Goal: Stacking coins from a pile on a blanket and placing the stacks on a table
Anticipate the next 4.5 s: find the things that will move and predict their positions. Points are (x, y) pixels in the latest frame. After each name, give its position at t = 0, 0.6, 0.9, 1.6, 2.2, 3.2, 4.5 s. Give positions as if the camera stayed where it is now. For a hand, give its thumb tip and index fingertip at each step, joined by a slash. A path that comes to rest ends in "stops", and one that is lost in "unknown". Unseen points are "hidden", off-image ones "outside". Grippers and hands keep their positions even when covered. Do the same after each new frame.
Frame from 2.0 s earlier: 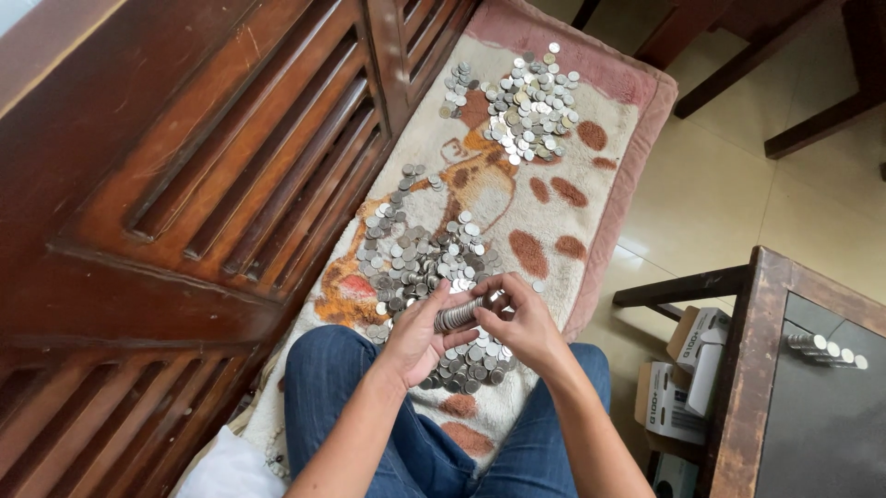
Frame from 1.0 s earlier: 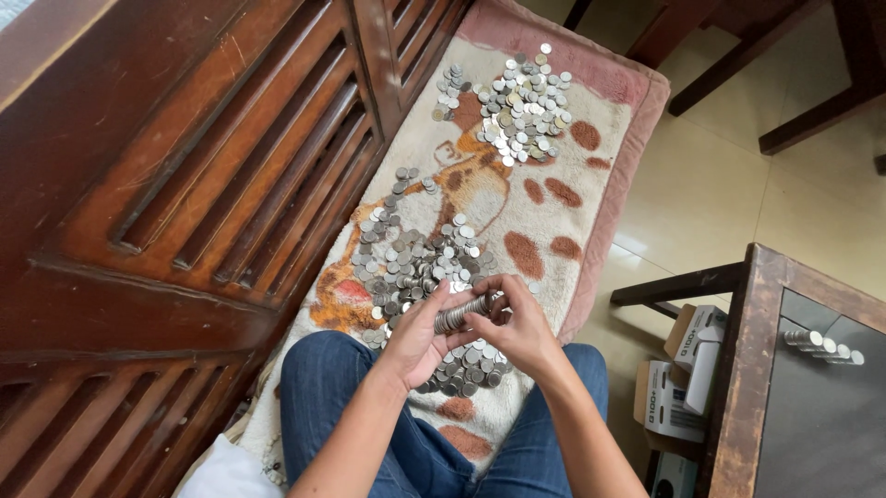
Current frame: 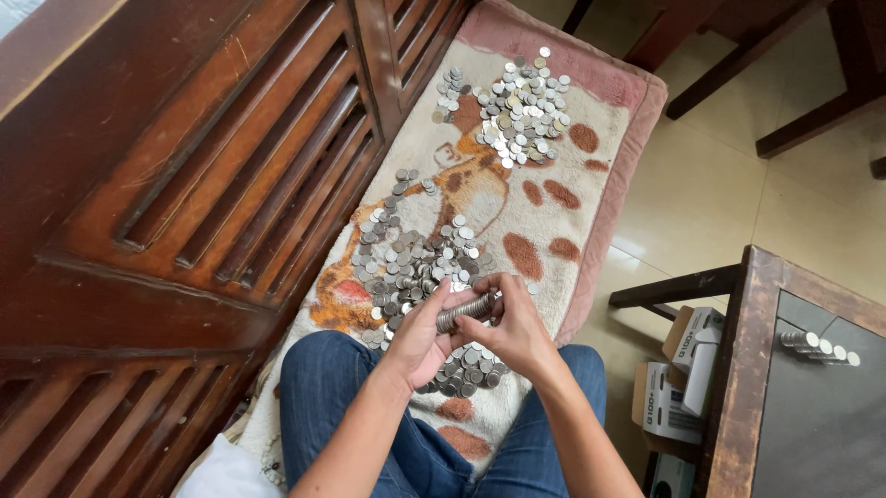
stack of silver coins: (465, 313) (468, 310) (468, 309) (467, 307) (482, 297) (866, 378) (852, 362)
left hand: (446, 282)/(478, 293) (449, 280)/(483, 293) (447, 278)/(483, 291) (439, 276)/(478, 288) (473, 299)/(481, 282) (461, 283)/(471, 277) (409, 295)/(415, 287)
right hand: (459, 323)/(478, 290) (460, 324)/(480, 290) (460, 322)/(480, 286) (454, 326)/(478, 285) (478, 308)/(488, 277) (856, 381)/(851, 373) (872, 355)/outside

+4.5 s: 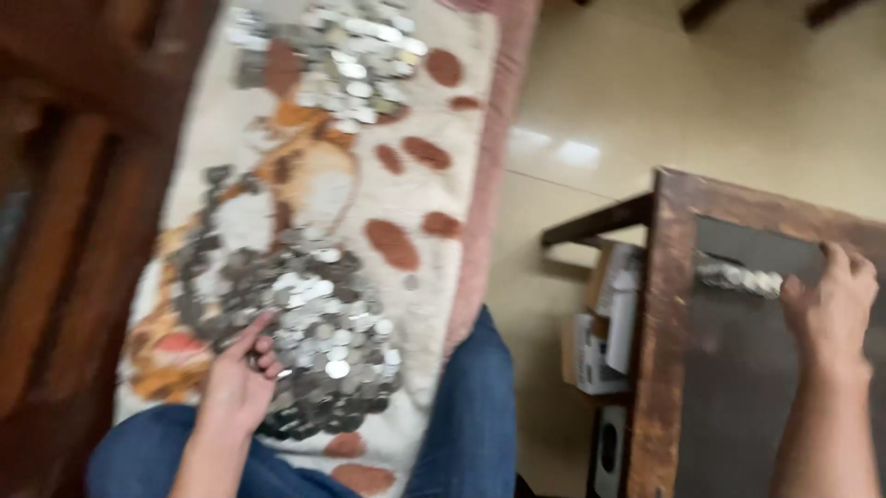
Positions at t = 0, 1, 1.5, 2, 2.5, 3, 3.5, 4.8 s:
stack of silver coins: hidden (270, 367) (259, 368) (247, 369) (229, 365) (243, 357) (240, 352) (227, 355)
left hand: (257, 332)/(269, 315) (260, 331)/(282, 321) (288, 323)/(299, 315) (242, 341)/(249, 348) (217, 347)/(224, 334) (236, 333)/(240, 313) (243, 321)/(260, 298) (223, 311)/(238, 297)
right hand: (795, 281)/(825, 244) (331, 325)/(331, 307) (268, 402)/(229, 363) (330, 289)/(313, 261) (337, 294)/(330, 283) (341, 278)/(325, 301) (232, 372)/(221, 352) (219, 379)/(222, 353)

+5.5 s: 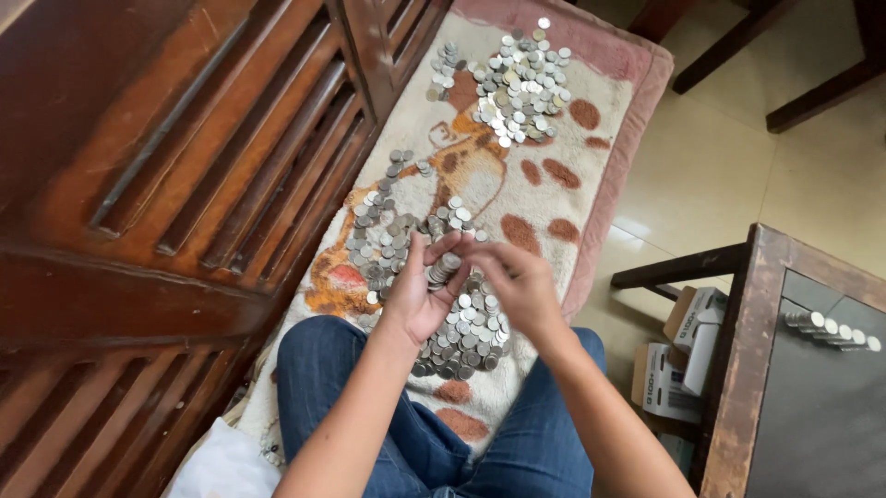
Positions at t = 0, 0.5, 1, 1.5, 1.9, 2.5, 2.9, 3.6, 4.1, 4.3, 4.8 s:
stack of silver coins: (443, 270) (434, 297) (464, 316) (453, 325) (410, 329) (443, 304) (438, 310) (446, 310) (452, 309) stops
left hand: (410, 229)/(453, 233) (429, 275)/(446, 271) (464, 280)/(477, 284) (459, 288)/(469, 289) (410, 306)/(413, 300) (444, 289)/(457, 279) (427, 272)/(459, 285) (436, 271)/(465, 286) stops
right hand: (469, 255)/(462, 252) (506, 285)/(488, 255) (492, 298)/(473, 272) (468, 317)/(454, 293) (471, 335)/(463, 321) (463, 304)/(457, 275) (461, 307)/(462, 280) (467, 308)/(469, 283) (467, 309)/(473, 284) (466, 312)/(474, 284) (458, 316)/(477, 284)

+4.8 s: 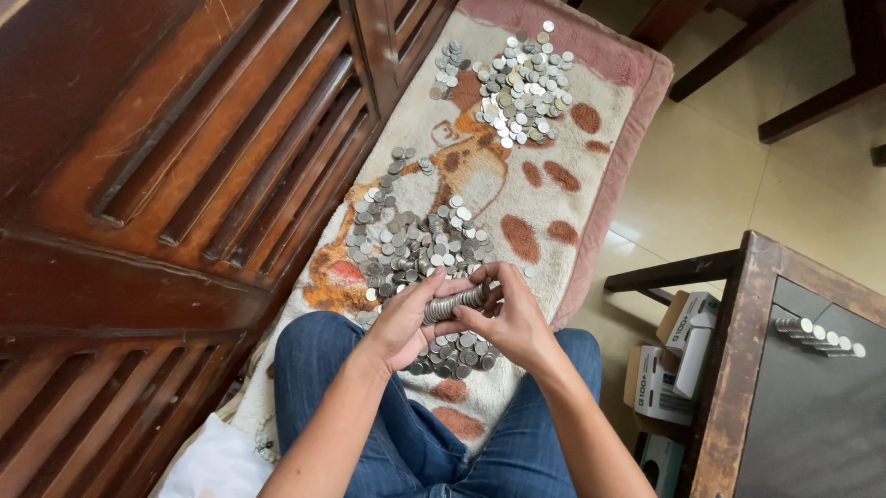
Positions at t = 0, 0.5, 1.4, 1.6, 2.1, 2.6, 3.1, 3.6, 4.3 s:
stack of silver coins: (455, 302) (456, 302) (458, 299) (460, 298) (461, 296) (461, 294) (456, 289) (548, 289) (802, 369)
stack of silver coins: hidden hidden hidden hidden hidden hidden hidden (471, 309) (405, 313)
left hand: (440, 266)/(472, 281) (438, 267)/(471, 282) (445, 267)/(474, 279) (450, 265)/(479, 276) (447, 263)/(476, 275) (448, 263)/(477, 271) (449, 284)/(456, 268) (487, 285)/(495, 266) (412, 298)/(423, 282)
right hand: (458, 312)/(477, 281) (454, 316)/(476, 281) (449, 314)/(477, 278) (449, 312)/(480, 275) (447, 312)/(479, 271) (441, 315)/(475, 268) (447, 306)/(457, 267) (552, 298)/(539, 270) (785, 369)/(793, 366)

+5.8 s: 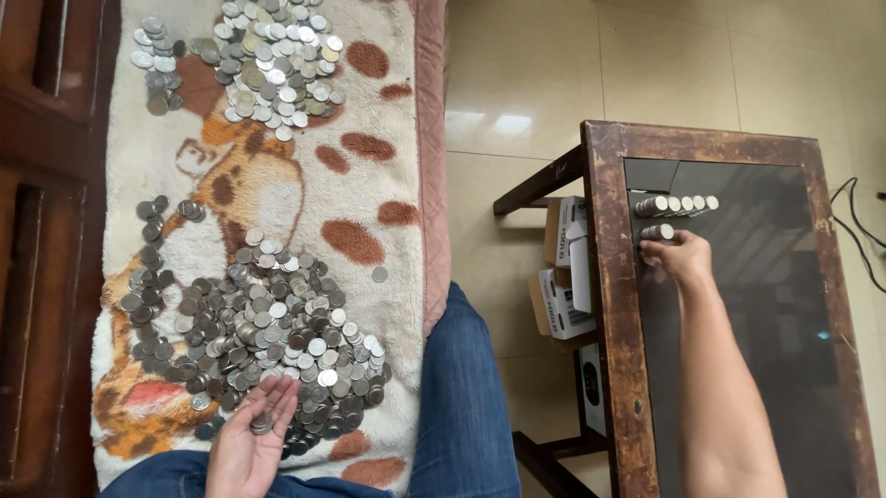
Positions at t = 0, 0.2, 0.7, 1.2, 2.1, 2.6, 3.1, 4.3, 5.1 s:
stack of silver coins: (262, 422) (260, 424) (240, 428) (196, 431) (253, 373) (257, 379) (273, 383) (272, 386) (270, 408)
left hand: (264, 401)/(272, 380) (262, 402)/(272, 381) (239, 397)/(253, 383) (196, 403)/(191, 380) (231, 350)/(248, 355) (247, 364)/(254, 354) (252, 361)/(270, 351) (260, 357)/(281, 338) (270, 393)/(279, 361)
right hand: (637, 242)/(653, 238) (637, 235)/(664, 228) (639, 229)/(654, 229) (311, 312)/(328, 265) (293, 341)/(284, 322) (306, 298)/(304, 285) (329, 309)/(311, 294) (292, 372)/(270, 354) (320, 365)/(303, 360)

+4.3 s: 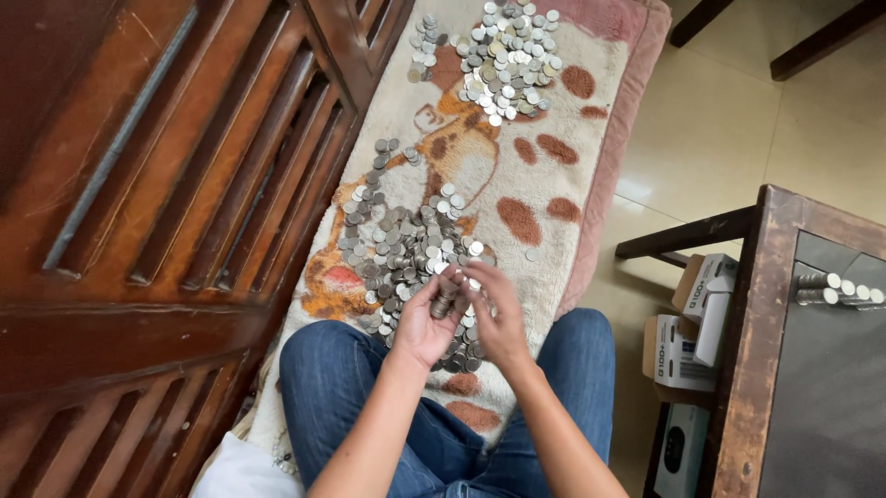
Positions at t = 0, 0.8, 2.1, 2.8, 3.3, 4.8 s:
stack of silver coins: (444, 297) (432, 316) (436, 306) (391, 322) (415, 326) (445, 309)
single silver coin: hidden hidden (476, 284) (476, 203) (476, 141) (476, 141)
left hand: (437, 275)/(454, 267) (439, 303)/(447, 284) (430, 289)/(454, 278) (391, 301)/(406, 296) (411, 311)/(423, 306) (442, 303)/(451, 282)
right hand: (471, 289)/(462, 268) (486, 295)/(474, 286) (480, 295)/(472, 270) (488, 268)/(490, 272) (479, 316)/(479, 294) (465, 292)/(457, 279)

